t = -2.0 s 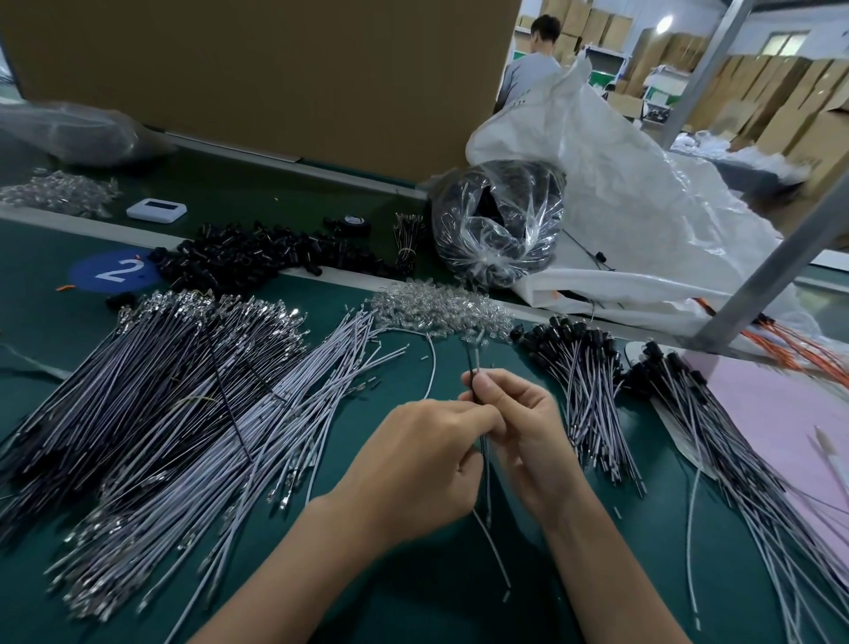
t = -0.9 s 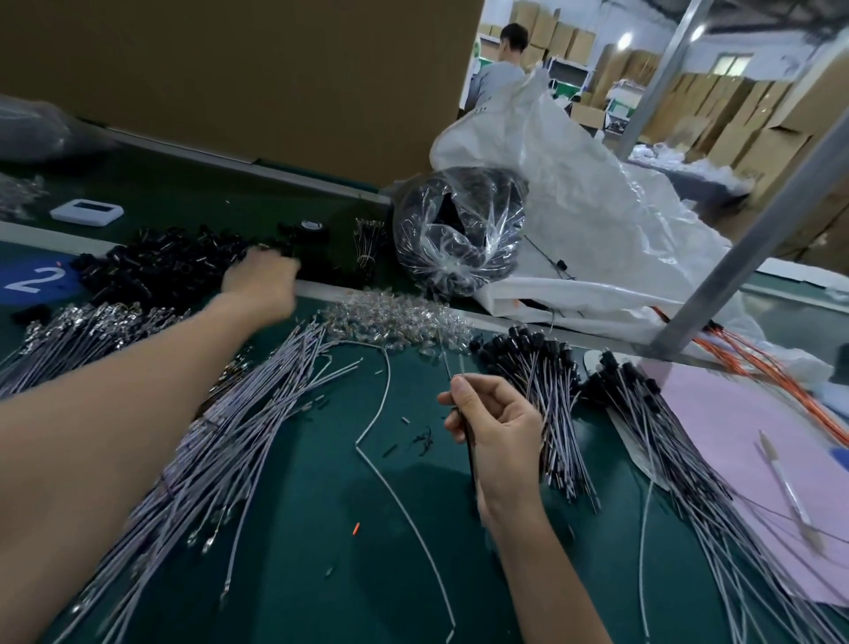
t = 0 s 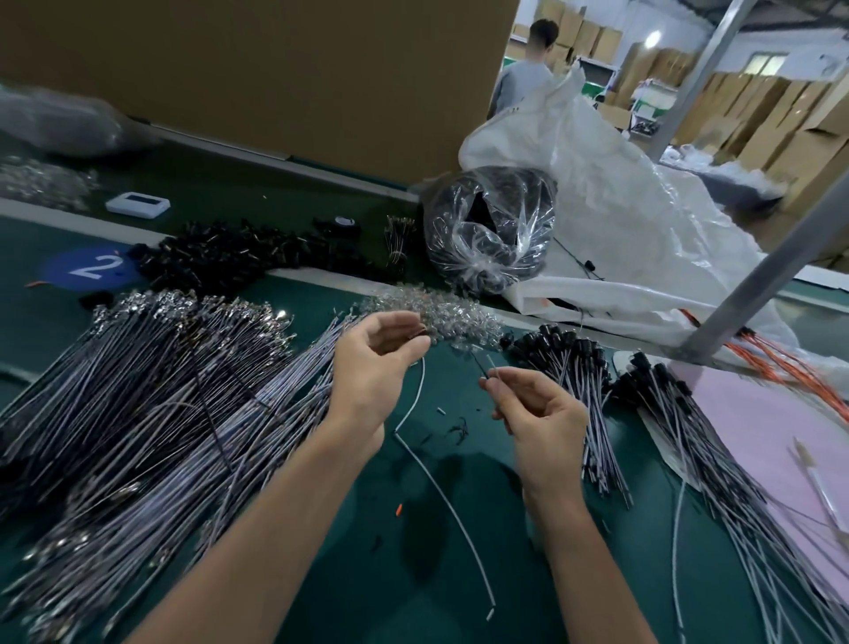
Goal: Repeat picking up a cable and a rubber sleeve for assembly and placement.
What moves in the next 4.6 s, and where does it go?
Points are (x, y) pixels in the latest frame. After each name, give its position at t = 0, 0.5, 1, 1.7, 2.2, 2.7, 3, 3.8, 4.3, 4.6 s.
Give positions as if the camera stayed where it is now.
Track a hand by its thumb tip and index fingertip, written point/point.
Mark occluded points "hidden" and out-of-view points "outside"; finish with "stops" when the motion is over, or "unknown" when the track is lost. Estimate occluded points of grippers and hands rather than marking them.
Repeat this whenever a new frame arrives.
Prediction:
small black rubber sleeve: (422, 332) (438, 353) (432, 349) (429, 349) (437, 359) (447, 366) (457, 369) (464, 372) stops
left hand: (427, 342)/(422, 317) (434, 361)/(450, 336) (423, 355)/(421, 318) (420, 354)/(420, 315) (428, 361)/(434, 326) (440, 372)/(449, 341) (459, 370)/(455, 354) (464, 375)/(464, 356) (472, 382)/(468, 362) (467, 375)/(465, 357)

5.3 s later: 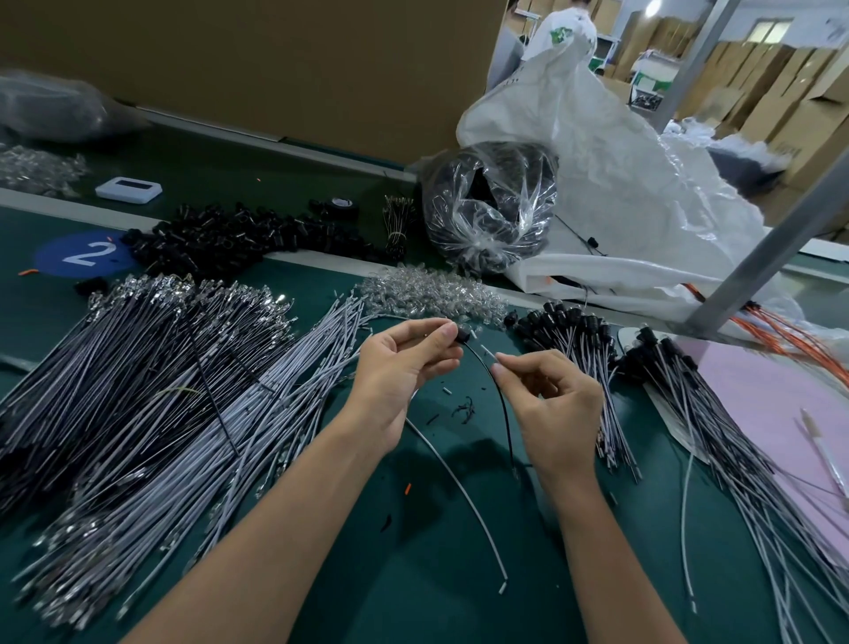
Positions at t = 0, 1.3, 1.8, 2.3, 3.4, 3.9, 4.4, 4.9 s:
pair of thin cables, grey and black: (507, 393) (503, 386) (503, 375) (504, 369) stops
small black rubber sleeve: (460, 336) (467, 347) (477, 353) (479, 349) (481, 354) (474, 351) (481, 357) (486, 352)
left hand: (456, 331)/(454, 325) (467, 343)/(462, 335) (476, 349)/(469, 341) (477, 348)/(473, 340) (478, 360)/(475, 341) (471, 352)/(465, 342) (479, 361)/(473, 349) (482, 353)/(476, 342)
right hand: (492, 366)/(495, 360) (500, 366)/(503, 375) (491, 364)/(497, 372) (495, 359)/(499, 367) (490, 367)/(491, 369) (493, 368)/(486, 357) (495, 367)/(491, 366) (498, 361)/(498, 358)

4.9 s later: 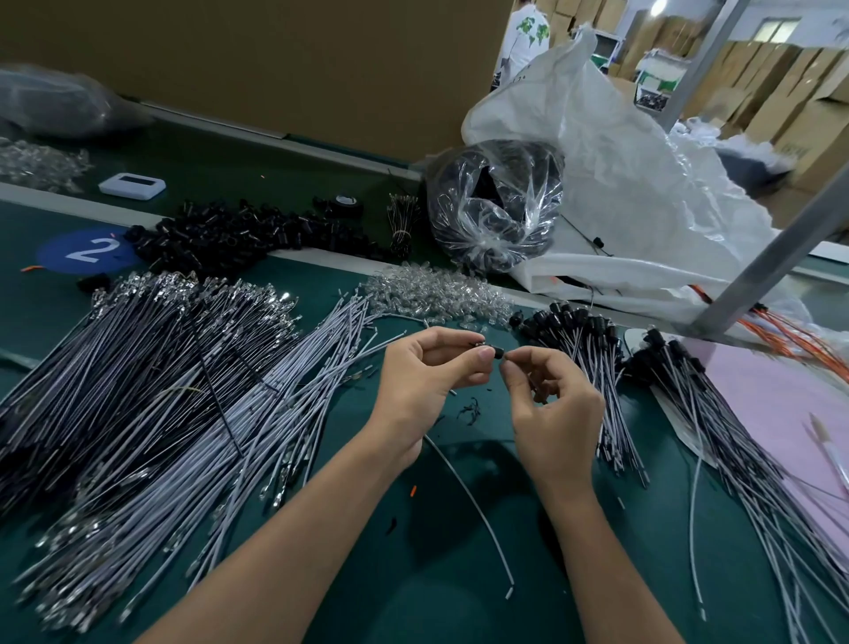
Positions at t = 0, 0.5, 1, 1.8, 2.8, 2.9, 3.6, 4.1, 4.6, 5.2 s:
small black rubber sleeve: (495, 353) (494, 353) (489, 353) (497, 365) (482, 365) (481, 365) (497, 356) (479, 344) stops
left hand: (491, 354)/(484, 343) (493, 353)/(485, 345) (484, 351)/(478, 349) (492, 365)/(483, 367) (468, 353)/(471, 365) (469, 353)/(471, 366) (470, 357)/(477, 330) (500, 350)/(498, 339) (509, 354)/(496, 355) (500, 350)/(491, 351)
right hand: (507, 362)/(506, 359) (504, 364)/(507, 353) (510, 367)/(501, 352) (508, 366)/(502, 364) (489, 368)/(486, 361) (488, 368)/(485, 360) (502, 361)/(499, 350) (498, 361)/(498, 337) (495, 364)/(486, 371) (492, 368)/(487, 358)

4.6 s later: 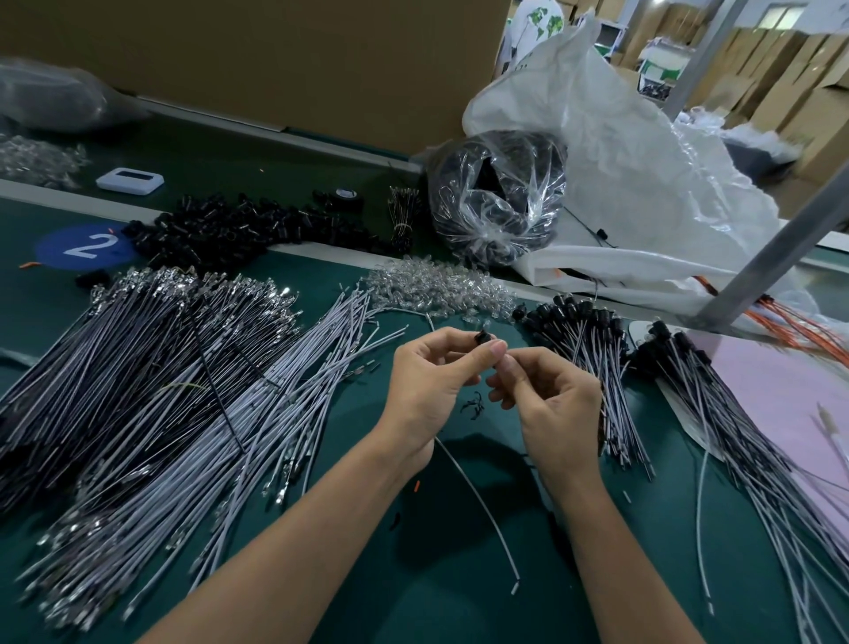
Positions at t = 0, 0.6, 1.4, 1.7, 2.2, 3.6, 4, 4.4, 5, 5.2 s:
pair of thin cables, grey and black: (512, 370) (509, 367) (498, 371) stops
small black rubber sleeve: (483, 339) (481, 338) (471, 340) (474, 341) (466, 340) (469, 339) (466, 336) stops
left hand: (513, 348)/(500, 349) (504, 344)/(495, 345) (486, 345)/(483, 348) (494, 349)/(489, 350) (488, 342)/(482, 349) (489, 341)/(486, 349) (486, 336)/(483, 348) (478, 330)/(479, 345) stops

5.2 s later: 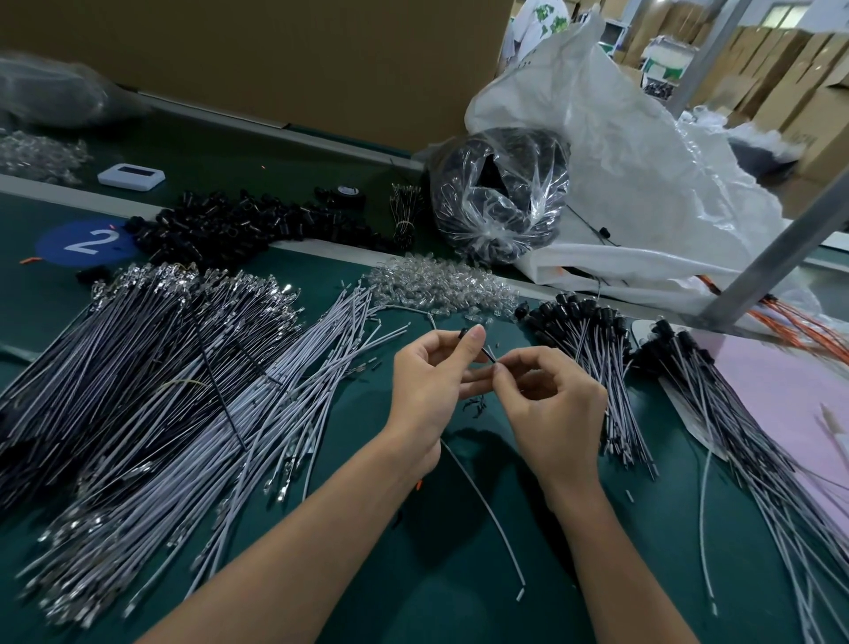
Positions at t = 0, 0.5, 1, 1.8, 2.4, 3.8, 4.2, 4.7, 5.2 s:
pair of thin cables, grey and black: (500, 365) (521, 371) (517, 370) (524, 377) (522, 379) (511, 385) (511, 387) (508, 379) (508, 379)
small black rubber sleeve: (464, 335) (476, 355) (479, 356) (473, 334) (482, 337) (487, 344) (494, 339) (490, 334) (491, 348)
left hand: (482, 331)/(482, 346) (471, 343)/(485, 335) (500, 342)/(505, 343) (470, 320)/(468, 320) (484, 327)/(483, 320) (497, 342)/(487, 328) (514, 350)/(506, 330) (504, 343)/(499, 320) (501, 348)/(509, 333)
right hand: (498, 367)/(498, 363) (511, 352)/(512, 351) (501, 355)/(499, 353) (508, 355)/(505, 362) (501, 352)/(500, 366) (495, 364)/(490, 368) (498, 356)/(489, 369) (497, 358)/(484, 364) (498, 354)/(510, 325)

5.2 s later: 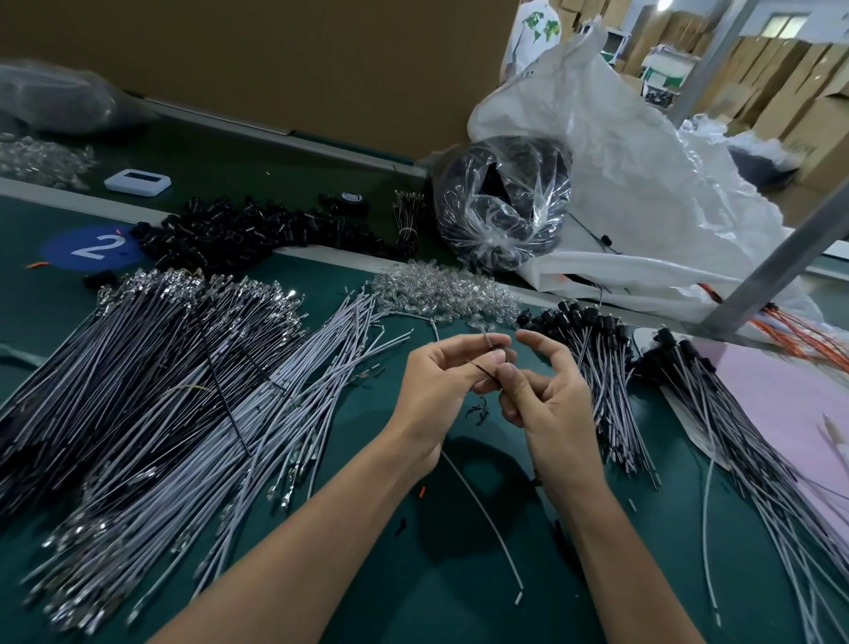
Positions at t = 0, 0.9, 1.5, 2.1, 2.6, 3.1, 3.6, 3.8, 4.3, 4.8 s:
pair of thin cables, grey and black: (511, 388) (507, 374) (505, 374) (509, 371) (512, 369) (519, 384) (490, 431) (490, 444) (465, 450) (457, 443)
small black rubber sleeve: (494, 356) (453, 332) (463, 335) (476, 336) (479, 337) (500, 357) (499, 380) (508, 402) (505, 413) (492, 406)
left hand: (504, 356)/(511, 342) (441, 323)/(457, 314) (451, 328)/(464, 316) (462, 329)/(474, 312) (466, 329)/(477, 313) (492, 344)/(499, 335) (508, 360)/(524, 364) (520, 382)/(542, 385) (524, 396)/(540, 409) (516, 389)/(526, 398)
right hand: (501, 362)/(513, 334) (504, 372)/(503, 379) (500, 374)/(503, 379) (504, 366)/(503, 374) (508, 363)/(502, 372) (493, 372)/(514, 357) (522, 351)/(508, 341) (522, 359)/(500, 362) (522, 357)/(508, 372) (519, 367)/(498, 354)

